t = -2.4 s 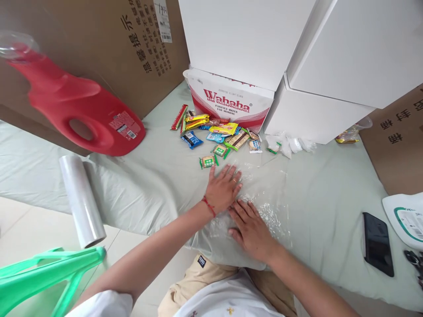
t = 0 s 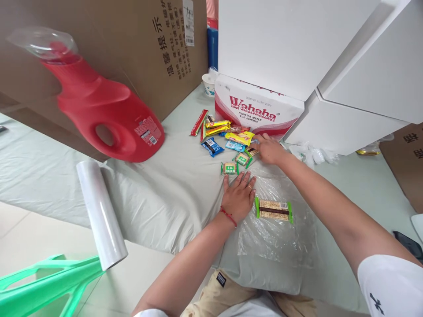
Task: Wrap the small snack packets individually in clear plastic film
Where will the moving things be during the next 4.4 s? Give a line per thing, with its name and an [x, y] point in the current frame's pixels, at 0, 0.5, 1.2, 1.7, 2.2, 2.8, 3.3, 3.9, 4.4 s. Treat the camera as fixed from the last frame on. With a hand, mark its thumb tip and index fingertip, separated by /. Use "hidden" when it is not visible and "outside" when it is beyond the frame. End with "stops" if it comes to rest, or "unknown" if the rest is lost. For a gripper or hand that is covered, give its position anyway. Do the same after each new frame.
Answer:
clear plastic film sheet: [278, 225] [275, 225] [272, 223] [275, 223] [279, 222] [272, 229] [279, 230] [273, 213] [268, 205]
green-edged cracker packet with brown stripe: [254, 148] [268, 164] [276, 203] [275, 205] [275, 205] [273, 207] [275, 207] [275, 206] [272, 205]
left hand: [254, 190]/[256, 178] [257, 191]/[257, 178] [254, 189]/[257, 178] [253, 188]/[255, 175] [256, 192]/[246, 162] [226, 202]/[232, 211] [263, 219]/[278, 220] [262, 230]/[278, 209] [250, 194]/[245, 204]
right hand: [259, 152]/[249, 144] [267, 175]/[264, 163] [274, 215]/[270, 197] [275, 184]/[275, 169] [284, 192]/[276, 193] [291, 235]/[280, 223] [294, 260]/[289, 243] [289, 191]/[283, 193] [284, 193]/[280, 196]

